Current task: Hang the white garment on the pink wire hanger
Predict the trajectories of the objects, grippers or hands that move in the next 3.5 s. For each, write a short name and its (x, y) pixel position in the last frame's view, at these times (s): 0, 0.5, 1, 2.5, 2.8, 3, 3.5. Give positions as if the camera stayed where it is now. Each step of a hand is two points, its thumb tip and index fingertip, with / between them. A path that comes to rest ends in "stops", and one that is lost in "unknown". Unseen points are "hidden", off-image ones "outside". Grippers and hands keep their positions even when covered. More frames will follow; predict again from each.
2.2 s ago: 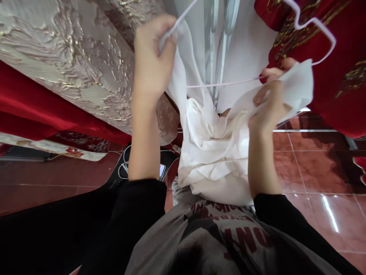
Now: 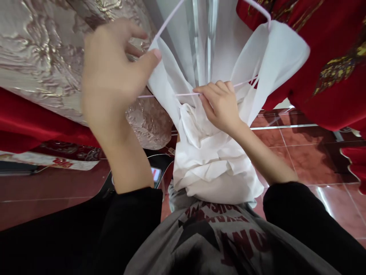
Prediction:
white garment: (216, 141) (210, 143) (211, 144) (209, 145) (213, 142) stops
pink wire hanger: (217, 50) (219, 50) (217, 50) (209, 51) stops
left hand: (154, 62)/(149, 40) (187, 96)/(166, 87) (189, 99)/(179, 92) (155, 99)/(162, 92) (167, 91)/(174, 96) stops

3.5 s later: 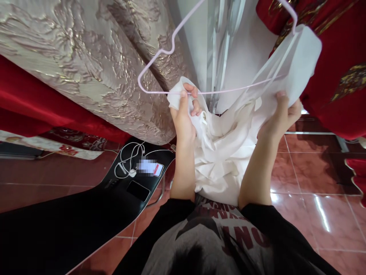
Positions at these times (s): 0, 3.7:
pink wire hanger: (233, 47) (246, 41)
left hand: (186, 85)/(191, 92) (178, 57)/(160, 73)
right hand: (282, 93)/(275, 97) (328, 60)/(332, 47)

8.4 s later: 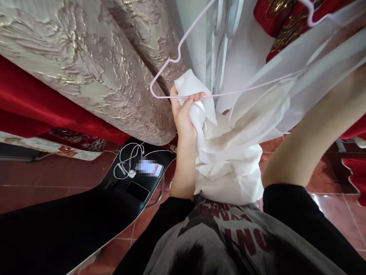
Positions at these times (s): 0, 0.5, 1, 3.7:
white garment: (229, 144) (224, 147) (218, 149) (222, 141)
left hand: (192, 95)/(183, 82) (197, 95)/(191, 86) (150, 100)/(141, 89) (171, 52)/(170, 65)

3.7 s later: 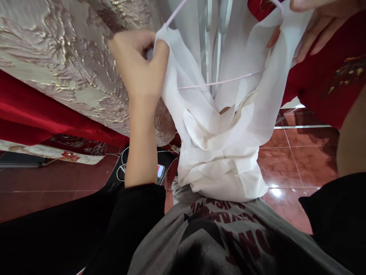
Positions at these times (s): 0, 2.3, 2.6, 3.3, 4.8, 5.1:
white garment: (220, 139) (222, 143) (221, 140) (223, 143) (220, 148) (217, 150)
pink wire hanger: (232, 40) (226, 44) (221, 43) (222, 46) (227, 46) (235, 45)
left hand: (162, 52)/(162, 65) (184, 90)/(179, 80) (182, 86)/(181, 82) (186, 88)/(184, 86) (187, 90)/(184, 89) (169, 105)/(157, 97)

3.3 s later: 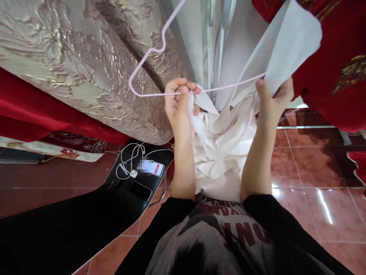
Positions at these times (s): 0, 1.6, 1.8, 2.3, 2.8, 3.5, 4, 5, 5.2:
white garment: (223, 143) (220, 148) (217, 150) (215, 147) (218, 146) (222, 141) (220, 140) (218, 146) (218, 146)
pink wire hanger: (224, 42) (229, 42) (238, 41) (233, 41) (229, 32) (233, 30) (232, 30) (226, 43) (227, 43)
left hand: (186, 85)/(184, 83) (188, 87)/(184, 87) (169, 104)/(156, 94) (150, 43)/(161, 9) (164, 34)/(169, 21) (174, 38)/(185, 20) (167, 43)/(179, 30) (184, 95)/(182, 102) (175, 85)/(176, 83)

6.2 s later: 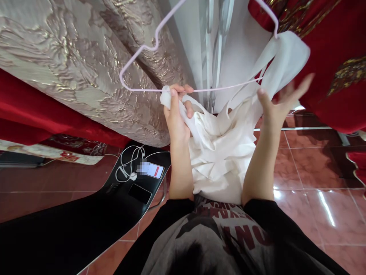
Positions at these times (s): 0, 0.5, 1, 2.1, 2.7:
white garment: (222, 144) (222, 144) (222, 146) (215, 148) (216, 147)
pink wire hanger: (216, 46) (219, 48) (221, 46) (238, 48) (238, 50)
right hand: (259, 94)/(299, 70) (274, 76)/(266, 89) (338, 64)/(329, 47) (234, 88)/(234, 88) (233, 88)/(232, 89)

